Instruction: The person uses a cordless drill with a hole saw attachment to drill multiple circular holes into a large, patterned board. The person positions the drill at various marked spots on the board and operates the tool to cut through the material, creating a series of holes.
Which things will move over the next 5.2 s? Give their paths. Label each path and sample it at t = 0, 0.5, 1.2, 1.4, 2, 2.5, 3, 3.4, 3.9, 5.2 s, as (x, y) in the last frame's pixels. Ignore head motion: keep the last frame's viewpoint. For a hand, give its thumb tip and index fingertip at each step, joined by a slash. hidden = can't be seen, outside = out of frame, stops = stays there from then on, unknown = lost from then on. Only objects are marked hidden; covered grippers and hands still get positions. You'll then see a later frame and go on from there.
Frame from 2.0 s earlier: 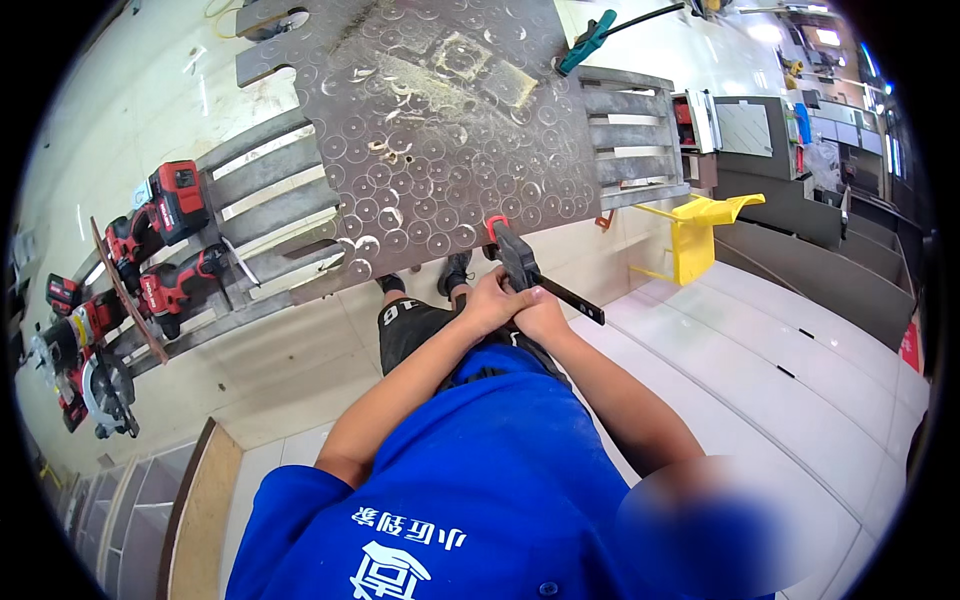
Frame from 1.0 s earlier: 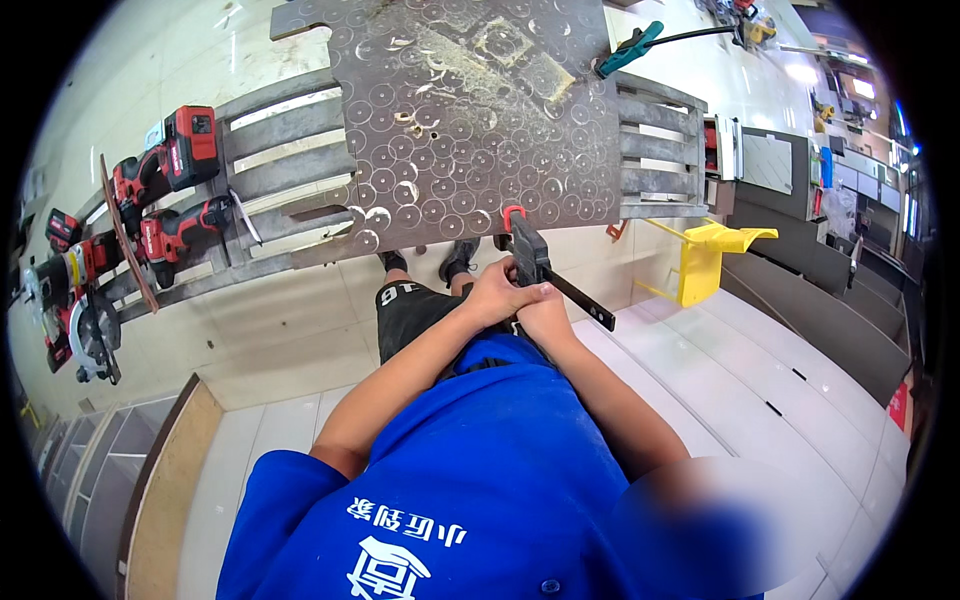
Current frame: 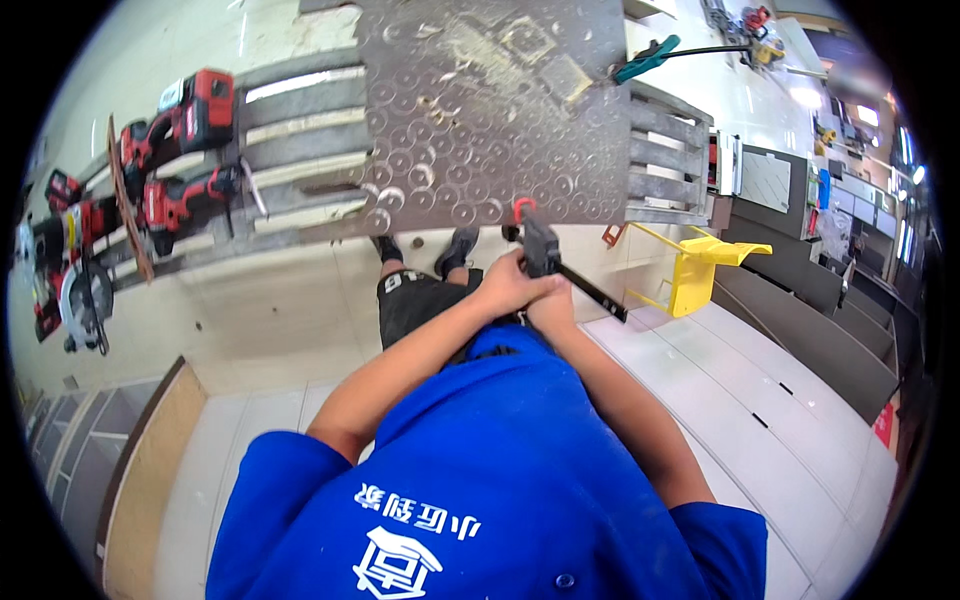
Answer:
left hand: (552, 282)/(542, 262) (486, 236)/(488, 236) (509, 203)/(510, 185) (491, 219)/(498, 191) (386, 318)/(386, 312) (364, 369)/(366, 362) (242, 387)/(242, 376) (255, 398)/(262, 396) (168, 410)/(171, 405) unknown
right hand: (524, 281)/(520, 275) (534, 273)/(532, 265) (530, 299)/(523, 279) (525, 298)/(518, 285) (533, 287)/(532, 281) (573, 280)/(558, 288) (398, 282)/(400, 278) (300, 277)/(309, 276) (183, 314)/(187, 308) unknown

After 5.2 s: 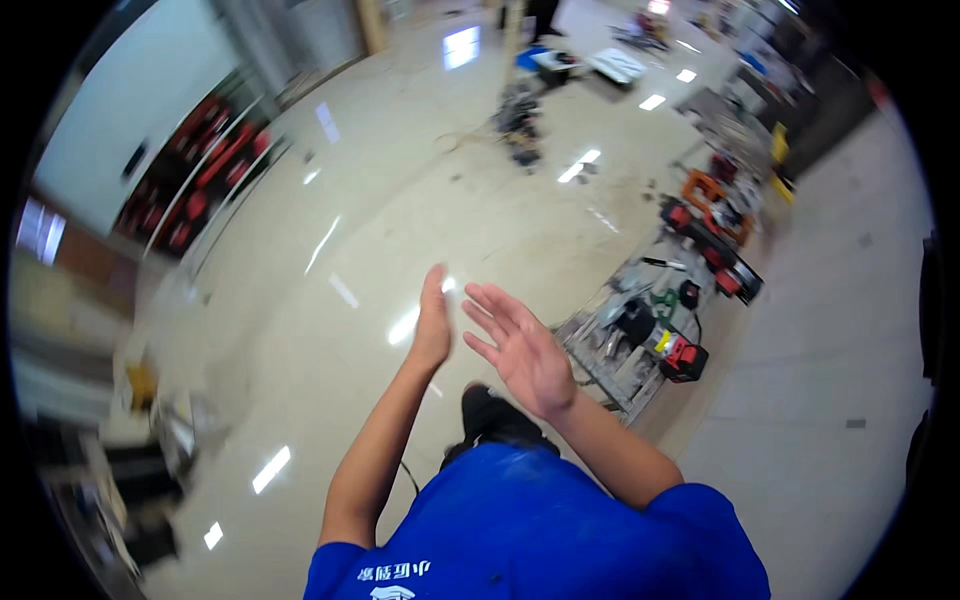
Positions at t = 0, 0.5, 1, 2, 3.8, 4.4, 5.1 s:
orange template with rectangular cutouts: (717, 206) (717, 206) (717, 206) (717, 206) (717, 206) (717, 206) (738, 212)
left hand: (442, 285)/(449, 264) (500, 151)/(512, 137) (570, 87)/(586, 101) (557, 60)/(558, 64) (667, 76)/(668, 80) (660, 89)/(659, 95) (659, 80)/(659, 88)
right hand: (519, 318)/(480, 285) (509, 152)/(481, 156) (554, 85)/(579, 86) (614, 111)/(612, 109) (655, 99)/(654, 102) (647, 138)/(650, 142) (698, 191)/(698, 196)

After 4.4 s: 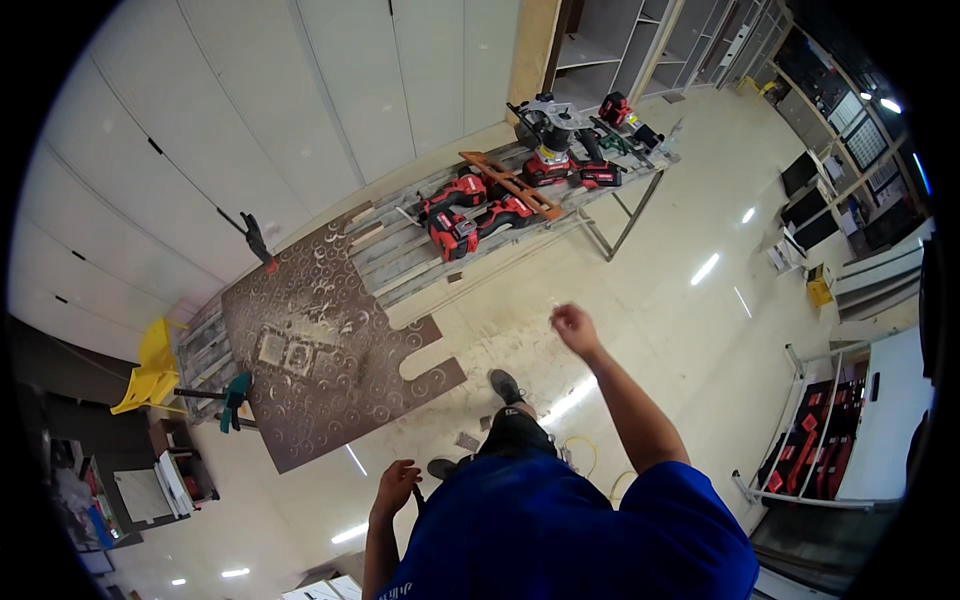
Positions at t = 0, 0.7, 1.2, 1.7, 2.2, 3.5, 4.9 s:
orange template with rectangular cutouts: (510, 184) (508, 156) (363, 402) (385, 416) (384, 419) (348, 395) (315, 349)
left hand: (409, 473)/(408, 466) (439, 466)/(431, 459) (332, 464)/(287, 442) (361, 469)/(356, 450) (367, 470)/(348, 453) (327, 447)/(311, 424) (294, 397)/(280, 377)
right hand: (546, 320)/(544, 312) (555, 193)/(554, 191) (434, 355)/(421, 355) (439, 388)/(417, 382) (437, 405)/(413, 384) (401, 391)/(382, 376) (354, 344)/(334, 323)

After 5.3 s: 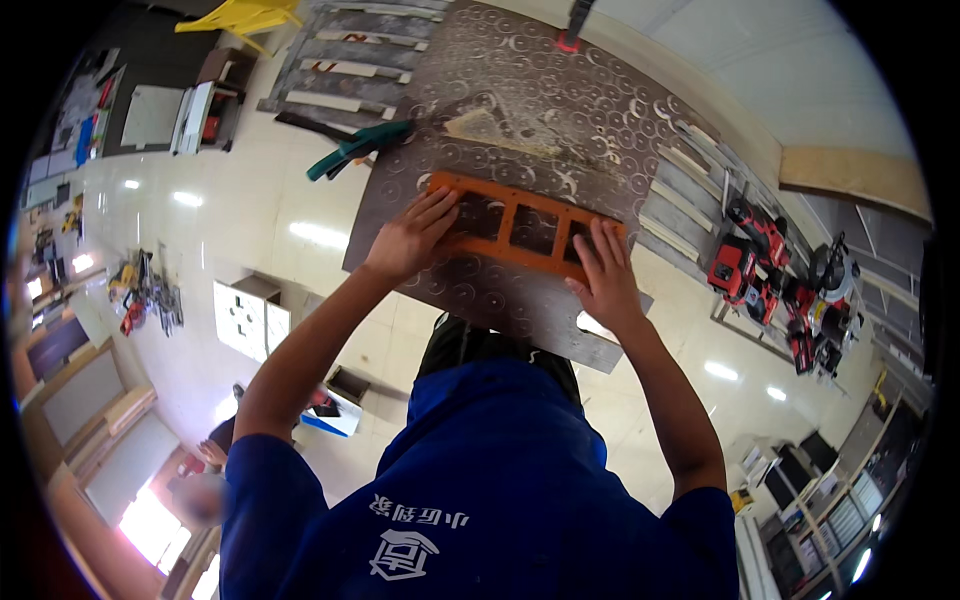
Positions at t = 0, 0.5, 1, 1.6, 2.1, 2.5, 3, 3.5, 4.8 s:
orange template with rectangular cutouts: (525, 226) (535, 197) (540, 165) (539, 139) (554, 120) (619, 146) (641, 211) (665, 177) (585, 333)
left hand: (448, 245)/(457, 208) (461, 221)/(467, 183) (471, 186)/(476, 146) (446, 394)/(438, 382) (442, 428)/(445, 424) (363, 420)/(366, 414) (392, 396)/(393, 396) (335, 374)/(338, 373) (372, 394)/(373, 382)
right hand: (572, 276)/(581, 234) (578, 250)/(586, 219) (585, 217)/(598, 174) (594, 199)/(593, 157) (617, 169)/(595, 130) (651, 211)/(645, 203) (677, 290)/(668, 278) (693, 250)/(693, 236) (592, 362)/(591, 350)

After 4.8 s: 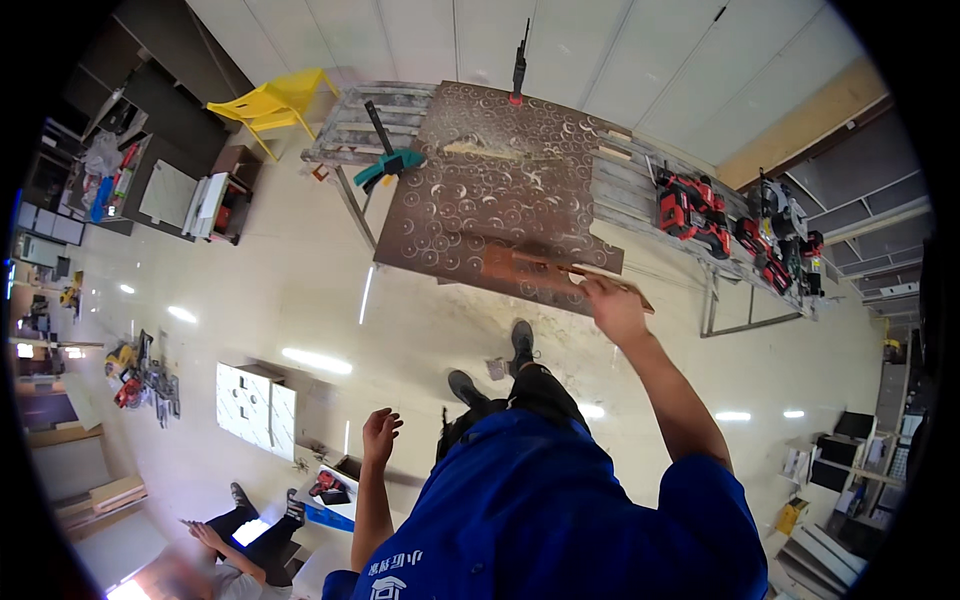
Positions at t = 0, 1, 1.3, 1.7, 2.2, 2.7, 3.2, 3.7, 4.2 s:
orange template with rectangular cutouts: (578, 276) (545, 314) (534, 294) (510, 277) (480, 253) (468, 231) (487, 215) (514, 213) (475, 262)
left hand: (393, 417)/(392, 409) (437, 433)/(436, 428) (463, 432)/(460, 428) (455, 421)/(452, 418) (382, 419)/(383, 416) (362, 401)/(363, 398) (367, 394)/(368, 390) (371, 425)/(374, 426) (377, 419)/(378, 415)
right hand: (592, 301)/(587, 289) (573, 322)/(571, 318) (564, 316)/(566, 301) (536, 307)/(544, 291) (498, 288)/(509, 276) (483, 270)/(494, 260) (499, 249)/(509, 242) (506, 244)/(515, 233) (489, 291)/(497, 278)

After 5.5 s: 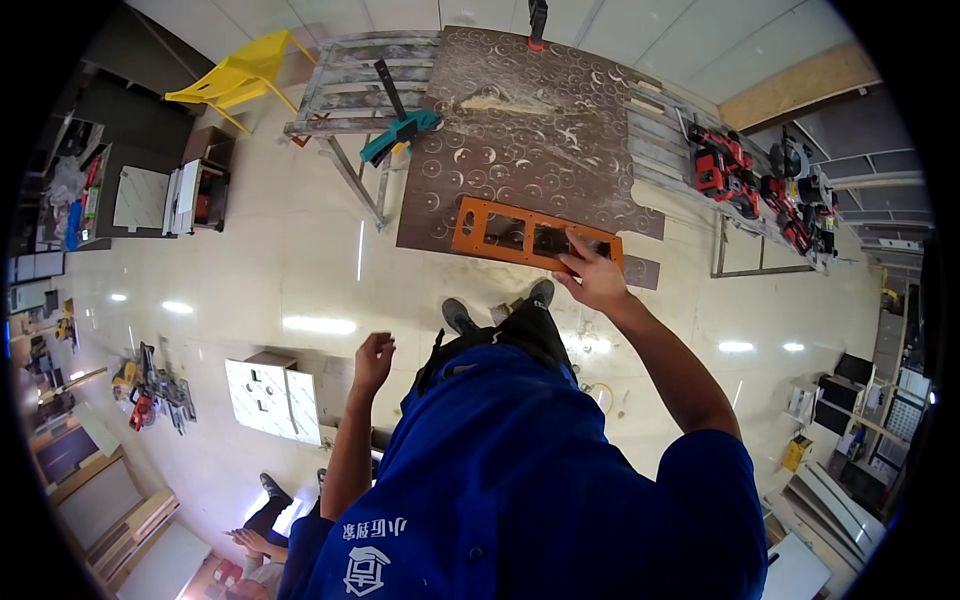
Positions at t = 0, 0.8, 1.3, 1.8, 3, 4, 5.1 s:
orange template with rectangular cutouts: (537, 238) (554, 191) (542, 179) (626, 137) (617, 161) (649, 100) (636, 125)
left hand: (389, 343)/(388, 334) (453, 308)/(453, 300) (456, 351)/(454, 343) (442, 350)/(439, 342) (439, 344)/(437, 338) (440, 401)/(442, 399) (469, 394)/(465, 391)
right hand: (558, 273)/(563, 256) (574, 219)/(574, 206) (565, 209)/(566, 198) (659, 191)/(660, 189) (659, 200)/(660, 207) (664, 135)/(662, 133) (645, 155)/(649, 150)

